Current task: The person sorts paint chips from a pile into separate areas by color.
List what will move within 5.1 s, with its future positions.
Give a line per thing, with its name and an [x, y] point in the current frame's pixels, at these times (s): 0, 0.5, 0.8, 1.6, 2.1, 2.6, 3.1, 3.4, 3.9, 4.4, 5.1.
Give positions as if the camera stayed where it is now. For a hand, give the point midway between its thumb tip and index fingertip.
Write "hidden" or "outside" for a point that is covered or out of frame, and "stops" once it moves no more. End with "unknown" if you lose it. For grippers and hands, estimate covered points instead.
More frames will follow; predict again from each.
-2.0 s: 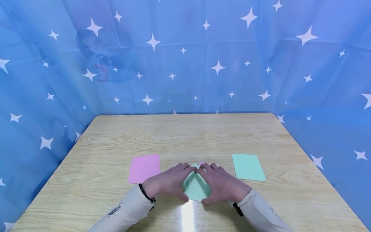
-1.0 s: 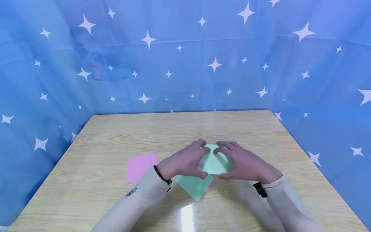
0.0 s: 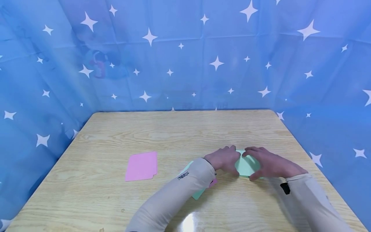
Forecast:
mint green paint chip: [196, 187] [196, 187] [196, 187] [196, 187] [196, 187] [196, 187] [195, 181] [197, 182] [200, 180] [198, 166] [165, 144]
left hand: [242, 169] [242, 171] [241, 172] [244, 165] [216, 153] [194, 176] [196, 185] [197, 184] [200, 182] [198, 170] [167, 149]
right hand: [250, 170] [250, 171] [250, 172] [246, 169] [230, 164] [211, 172] [199, 177] [200, 179] [205, 179] [206, 169] [176, 148]

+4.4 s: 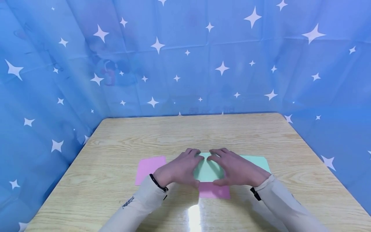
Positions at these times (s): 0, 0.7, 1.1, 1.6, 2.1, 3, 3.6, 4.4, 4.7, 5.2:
mint green paint chip: [208, 168] [174, 146] [150, 152] [144, 166] [146, 170] [152, 170] [152, 170] [154, 170] stops
left hand: [207, 173] [176, 152] [154, 157] [148, 172] [149, 175] [186, 164] [203, 171] [157, 173] stops
right hand: [215, 172] [185, 151] [163, 157] [158, 173] [159, 175] [198, 159] [211, 163] [162, 174] [163, 173] [164, 171]

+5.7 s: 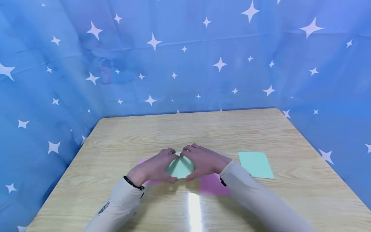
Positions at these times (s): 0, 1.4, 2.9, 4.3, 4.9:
mint green paint chip: [181, 166] [232, 145] [258, 165] [259, 162] [259, 162]
left hand: [183, 170] [231, 151] [255, 171] [215, 183] [215, 183]
right hand: [188, 170] [234, 151] [259, 169] [223, 181] [225, 183]

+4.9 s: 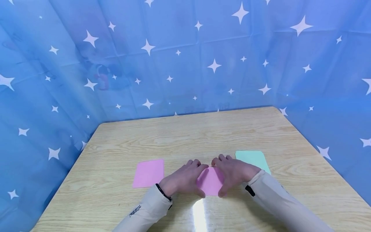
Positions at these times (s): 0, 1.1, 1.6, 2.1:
pink paint chip: [210, 181] [206, 157] [194, 147] [161, 143]
left hand: [211, 183] [204, 161] [193, 150] [160, 147]
right hand: [221, 182] [217, 160] [206, 150] [173, 146]

